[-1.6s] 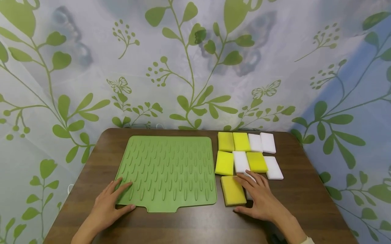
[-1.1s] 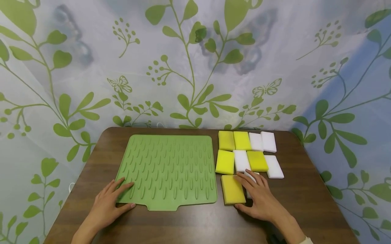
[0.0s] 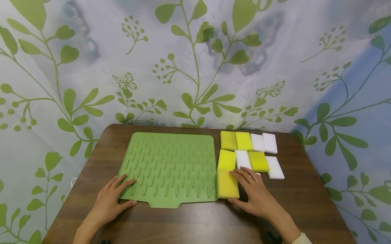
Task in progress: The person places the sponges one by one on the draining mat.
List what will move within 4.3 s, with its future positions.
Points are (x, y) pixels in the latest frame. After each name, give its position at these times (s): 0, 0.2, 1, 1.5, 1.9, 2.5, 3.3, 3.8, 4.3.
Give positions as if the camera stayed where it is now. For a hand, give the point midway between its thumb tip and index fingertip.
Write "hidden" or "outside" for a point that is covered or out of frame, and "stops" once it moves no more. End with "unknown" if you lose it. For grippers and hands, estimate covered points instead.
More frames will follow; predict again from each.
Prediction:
dull yellow sponge: (228, 184) (224, 182) (209, 177) (204, 177) (204, 177) (189, 168) (161, 156) (147, 151) (138, 141)
right hand: (233, 187) (228, 185) (213, 178) (201, 177) (205, 179) (189, 170) (162, 157) (148, 151) (139, 141)

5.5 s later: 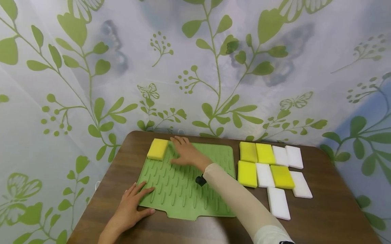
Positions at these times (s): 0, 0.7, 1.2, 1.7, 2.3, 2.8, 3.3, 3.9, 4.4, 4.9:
bright yellow sponge: (247, 174) (247, 174) (247, 174) (247, 174) (247, 174) (247, 172) (243, 167) (221, 161) (207, 158) (197, 154)
right hand: (173, 150) (197, 159) (220, 166) (242, 172) (253, 175) (252, 173) (247, 169) (225, 162) (210, 158) (201, 154)

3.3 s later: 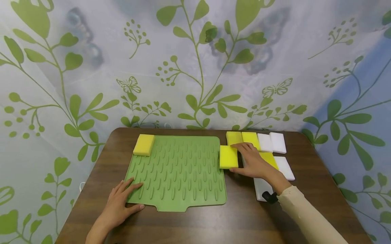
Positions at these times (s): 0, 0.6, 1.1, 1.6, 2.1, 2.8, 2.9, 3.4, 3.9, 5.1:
bright yellow sponge: (229, 157) (207, 153) (193, 150) (183, 148) (171, 146) (162, 147) stops
right hand: (233, 158) (212, 154) (197, 150) (187, 148) (175, 146) (166, 147) (167, 148) (167, 148) (174, 148) (229, 177)

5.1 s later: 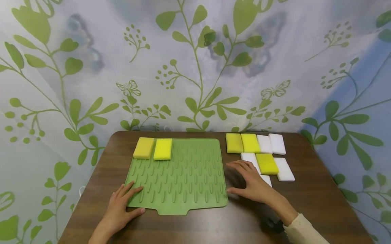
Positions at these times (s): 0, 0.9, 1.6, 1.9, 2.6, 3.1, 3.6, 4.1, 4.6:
white sponge: (266, 182) (266, 182) (260, 190) (252, 190) (238, 183) (225, 174) (215, 164) (203, 158) (190, 153)
right hand: (230, 179) (263, 193) (263, 192) (256, 193) (243, 185) (230, 176) (220, 166) (206, 160) (193, 155)

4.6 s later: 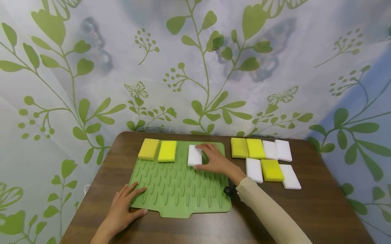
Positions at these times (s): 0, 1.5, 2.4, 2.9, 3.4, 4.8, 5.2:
white sponge: (195, 156) (185, 154) stops
white sponge: (254, 170) (254, 170) (254, 170) (254, 170) (255, 169) (252, 168) (242, 164)
right hand: (198, 157) (190, 156) (220, 162) (251, 167) (258, 171) (256, 170) (246, 167)

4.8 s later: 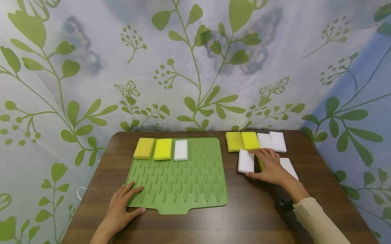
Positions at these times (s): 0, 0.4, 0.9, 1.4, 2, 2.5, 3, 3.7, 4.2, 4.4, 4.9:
white sponge: (246, 161) (236, 158) (221, 157) (207, 153) (199, 150) stops
right hand: (251, 163) (241, 161) (225, 159) (211, 155) (202, 151) (200, 150) (200, 151) (212, 156) (233, 163) (243, 164) (265, 167)

